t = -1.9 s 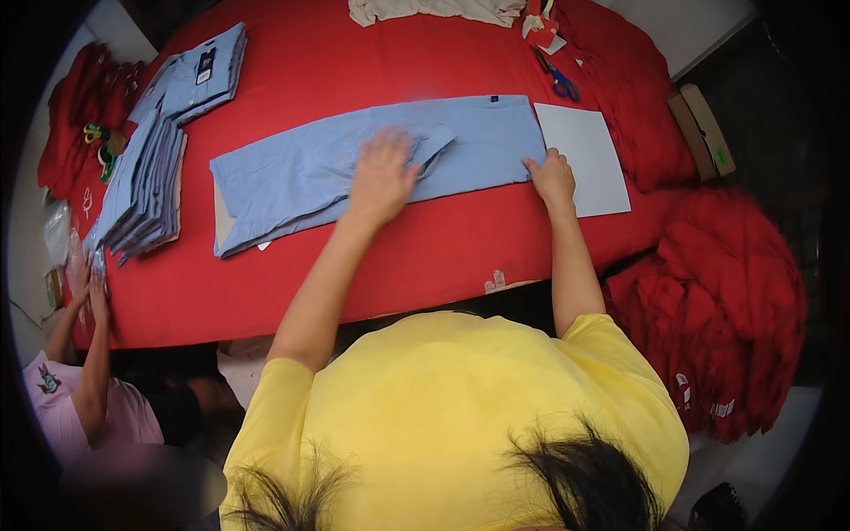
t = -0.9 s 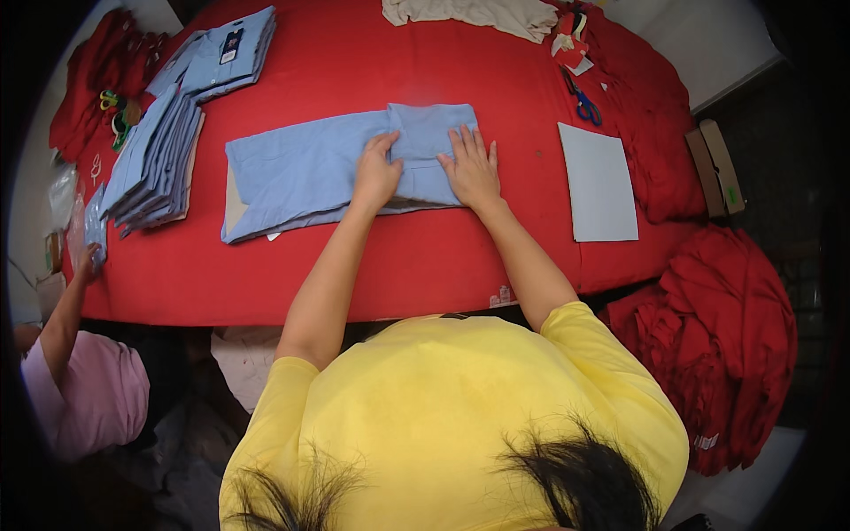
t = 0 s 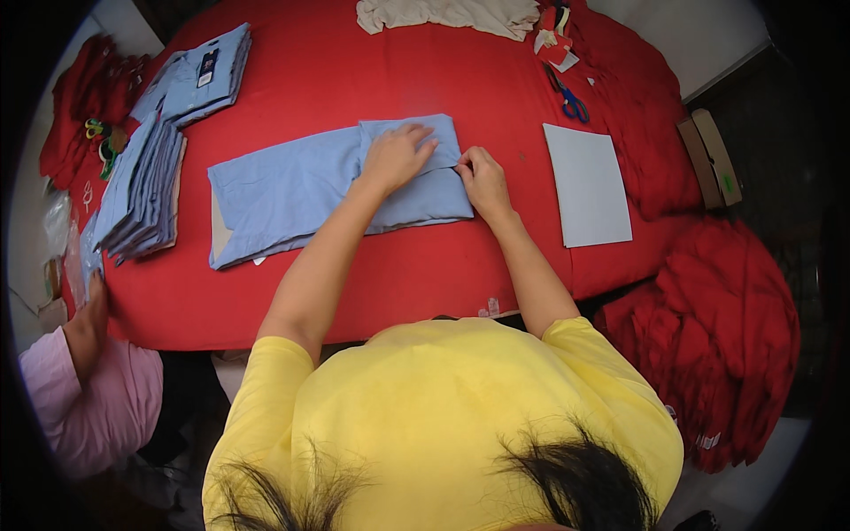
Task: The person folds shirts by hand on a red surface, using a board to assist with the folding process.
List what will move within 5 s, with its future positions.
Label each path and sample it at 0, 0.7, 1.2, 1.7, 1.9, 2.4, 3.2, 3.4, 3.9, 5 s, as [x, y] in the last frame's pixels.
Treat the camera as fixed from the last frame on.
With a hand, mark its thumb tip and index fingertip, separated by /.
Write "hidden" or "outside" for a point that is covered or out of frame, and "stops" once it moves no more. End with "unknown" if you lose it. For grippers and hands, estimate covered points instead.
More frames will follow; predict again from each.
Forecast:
light blue shirt: [339, 183] [328, 184] [295, 199] [259, 204] [259, 207] [309, 199] [353, 208] [353, 209] [353, 211] [367, 184]
left hand: [431, 153]/[433, 134] [434, 136]/[431, 127] [363, 142]/[353, 142] [215, 203]/[207, 207] [214, 207]/[210, 210] [254, 204]/[255, 207] [315, 181]/[294, 161] [386, 137]/[363, 120] [391, 126]/[371, 124] [327, 247]/[341, 213]
right hand: [458, 166]/[467, 163] [442, 151]/[434, 145] [371, 185]/[367, 146] [302, 188]/[297, 175] [307, 177]/[307, 169] [366, 154]/[373, 149] [423, 171]/[424, 169] [420, 170]/[422, 168] [410, 163]/[414, 162] [419, 239]/[386, 225]

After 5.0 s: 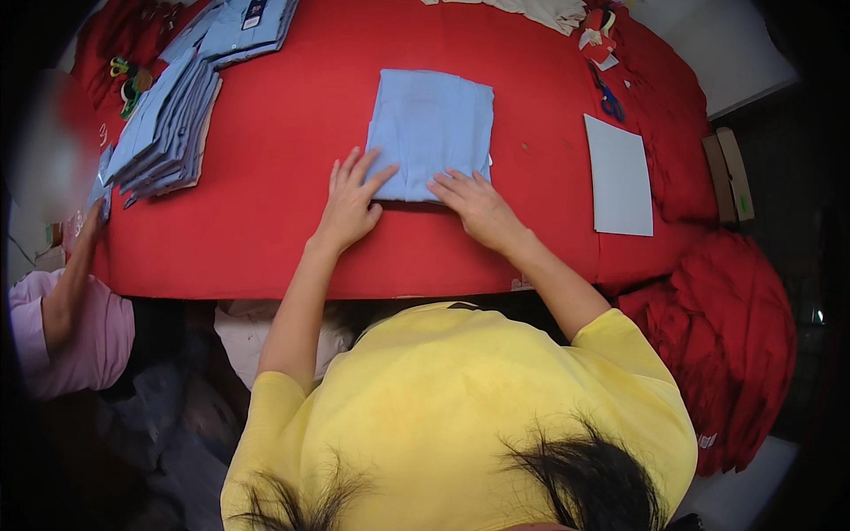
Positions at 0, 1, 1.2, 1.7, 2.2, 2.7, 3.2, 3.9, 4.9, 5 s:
light blue shirt: [430, 135] [426, 195] [424, 193] [428, 193] [412, 181] outside [254, 19] [250, 26] stops
cream shirt: [531, 9] [531, 9] [531, 9] [531, 9] [531, 9] [531, 9] [531, 9] [531, 9] [473, 4] [458, 72]
left hand: [370, 197]/[392, 165] [383, 111]/[372, 107] [361, 110]/[355, 107] [374, 132]/[371, 126] [354, 132]/[347, 107] outside [279, 22]/[264, 10] [630, 206]/[655, 236] [338, 115]/[329, 101] [350, 140]/[333, 118]
right hand: [465, 202]/[435, 182] [432, 163]/[435, 151] [446, 147]/[444, 146] [479, 141]/[482, 127] [461, 133]/[443, 113] outside [369, 7]/outside [494, 106]/[492, 100] [401, 160]/[400, 154] [402, 144]/[388, 143]

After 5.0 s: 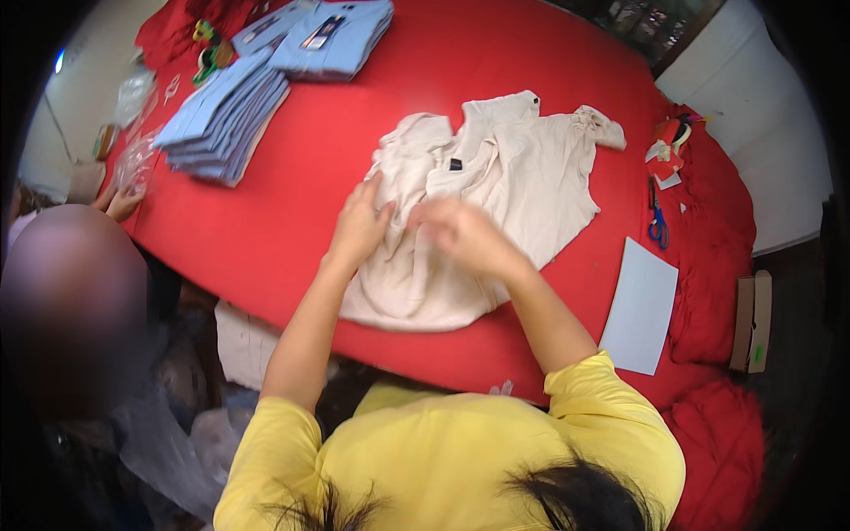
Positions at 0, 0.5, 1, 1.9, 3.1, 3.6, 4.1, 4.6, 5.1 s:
cream shirt: [478, 206] [470, 225] [453, 251] [416, 246] [474, 156] [533, 92] [460, 247] [461, 253] [451, 237]
left hand: [384, 202]/[375, 174] [374, 252]/[367, 221] [367, 285]/[359, 284] [439, 271]/[439, 241] outside [198, 131]/[214, 90] [290, 273]/[283, 251] [305, 251]/[296, 224] [339, 123]/[322, 106]
right hand: [426, 230]/[415, 223] [380, 236]/[378, 227] [512, 301]/[518, 314] [579, 246]/[581, 236] [732, 148]/[724, 121] [716, 235]/[715, 218] [600, 318]/[604, 300] [557, 335]/[581, 318] [581, 178]/[600, 172]

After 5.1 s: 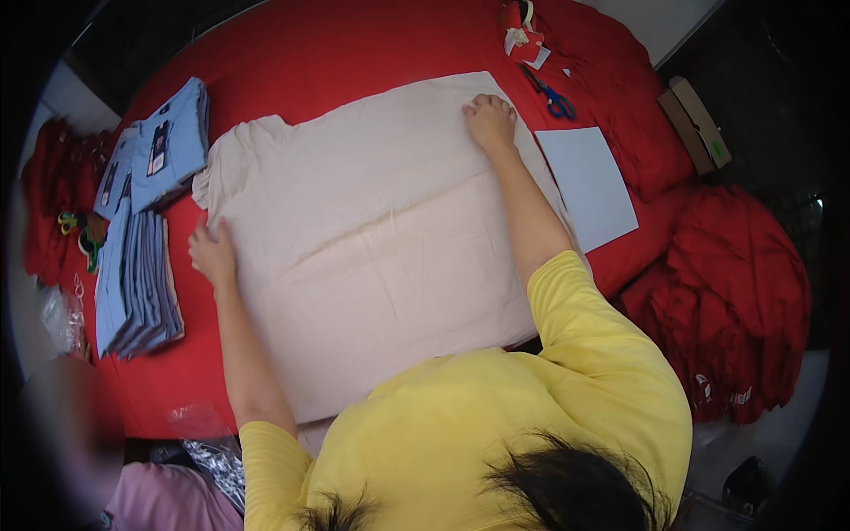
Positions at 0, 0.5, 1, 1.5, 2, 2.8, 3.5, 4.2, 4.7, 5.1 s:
cream shirt: [385, 239] [386, 237] [386, 249] [367, 354] [372, 269] [364, 270] [411, 266] [380, 279] [377, 268] [376, 268]
cardboard folding sheet: [590, 186] [595, 187] [594, 181] [309, 296] [283, 283] [347, 309] stops
left hand: [225, 216]/[201, 212] [211, 177]/[186, 174] [244, 264]/[220, 252] [252, 347]/[247, 343] [243, 349]/[229, 336] [297, 292]/[261, 275] [273, 295]/[273, 273] [230, 262]/[238, 243] [239, 247]/[223, 237] [241, 249]/[222, 246]
right hand: [461, 108]/[475, 91] [542, 164]/[565, 142] [577, 194]/[582, 191] [328, 226]/[324, 205] [256, 235]/[251, 220] [235, 211]/[229, 205] [473, 115]/[465, 104] [511, 160]/[511, 139] [493, 158]/[504, 135] [495, 158]/[504, 134]

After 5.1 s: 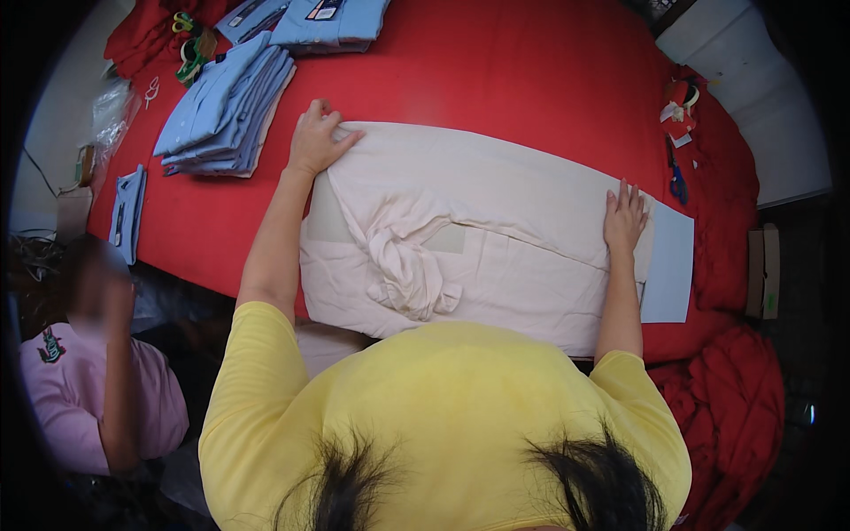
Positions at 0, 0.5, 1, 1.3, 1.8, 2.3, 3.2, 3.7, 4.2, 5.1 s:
cream shirt: [471, 223] [472, 233] [487, 248] [480, 243] [482, 245] [482, 256] [477, 240] [475, 244] [480, 267] [461, 249]
left hand: [358, 133]/[339, 121] [335, 166]/[317, 135] [350, 221]/[353, 181] [347, 221]/[357, 194] [353, 221]/[354, 195] [351, 222]/[349, 195] [356, 214]/[351, 178] [356, 209]/[352, 175] [353, 208]/[350, 173] [329, 160]/[349, 177]
right hand: [610, 194]/[626, 180] [602, 202]/[620, 183] [606, 228]/[622, 211] [470, 305]/[456, 280] [560, 259]/[562, 238] [512, 205]/[515, 193] [472, 258]/[476, 252] [450, 338]/[459, 331] [474, 322]/[476, 318] [391, 331]/[383, 330]

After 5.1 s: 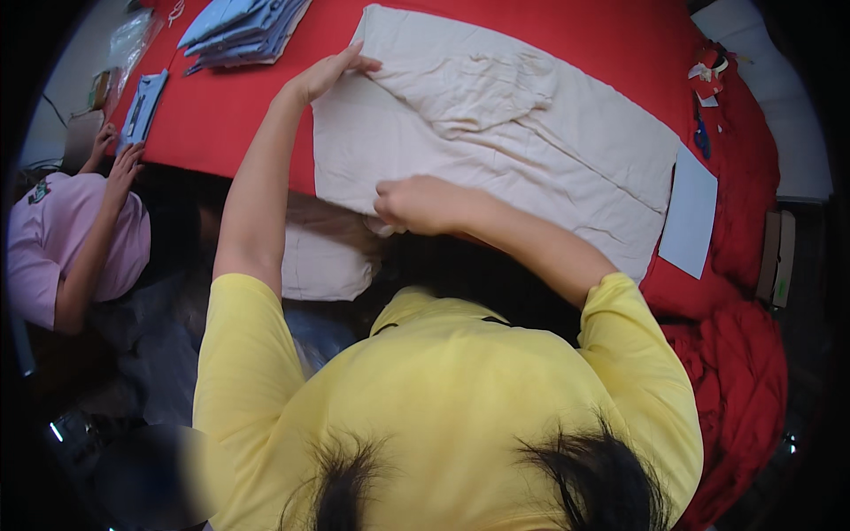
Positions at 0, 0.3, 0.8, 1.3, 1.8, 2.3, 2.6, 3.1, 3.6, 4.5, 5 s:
cream shirt: [485, 139] [506, 101] [542, 101] [525, 98] [508, 90] [522, 107] [528, 99] [516, 101] [495, 79] [522, 87] [538, 101]
left hand: [360, 43]/[377, 67] [372, 63]/[366, 69] [379, 62]/[376, 45] [369, 47]/[372, 36] [403, 44]/[395, 23] [400, 41]/[388, 23] [401, 41]/[389, 25] [394, 46]/[385, 29] [388, 54]/[390, 17] [362, 52]/[378, 40] [527, 93]/[546, 71]
right hand: [401, 217]/[393, 216] [541, 52]/[547, 47] [664, 198]/[663, 198] [670, 135]/[680, 147] [513, 99]/[512, 95] [552, 112]/[554, 121] [649, 163]/[652, 167] [647, 224]/[649, 236] [519, 9]/outside [581, 139]/[567, 119] [656, 200]/[666, 218]

